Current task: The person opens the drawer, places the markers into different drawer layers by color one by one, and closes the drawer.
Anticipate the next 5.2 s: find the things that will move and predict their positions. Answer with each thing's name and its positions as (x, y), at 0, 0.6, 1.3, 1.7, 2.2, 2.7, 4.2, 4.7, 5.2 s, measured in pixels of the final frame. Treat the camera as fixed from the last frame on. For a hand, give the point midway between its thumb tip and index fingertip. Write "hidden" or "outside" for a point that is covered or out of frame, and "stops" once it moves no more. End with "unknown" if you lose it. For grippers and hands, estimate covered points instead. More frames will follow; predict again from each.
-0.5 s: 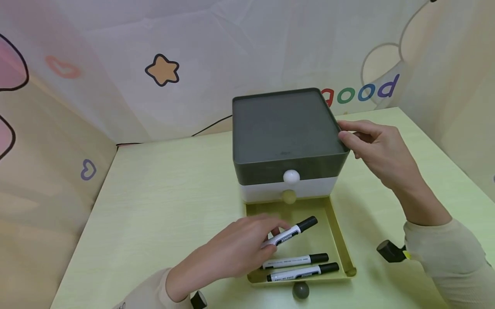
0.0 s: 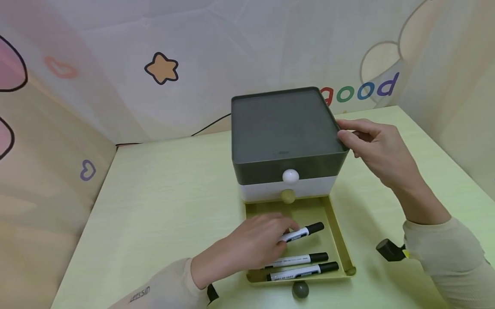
white marker with black cap: (292, 236) (290, 241) (291, 242) (295, 250) (292, 243) stops
yellow drawer with dark gray knob: (296, 241) (296, 241) (296, 241) (296, 241) (296, 241) (296, 241) (293, 230) (291, 218) (289, 211)
left hand: (289, 231) (291, 233) (292, 238) (289, 236) (290, 256) (300, 279) (298, 262) (295, 236) (291, 219)

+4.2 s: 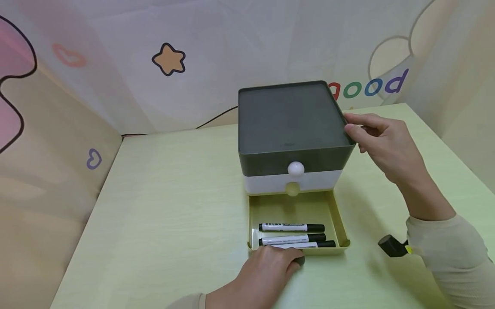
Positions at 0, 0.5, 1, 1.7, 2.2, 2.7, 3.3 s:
yellow drawer with dark gray knob: (295, 223) (294, 212) (292, 205) (291, 200) stops
left hand: (299, 255) (297, 230) (294, 213) (291, 203) (288, 203) (287, 203) (283, 201)

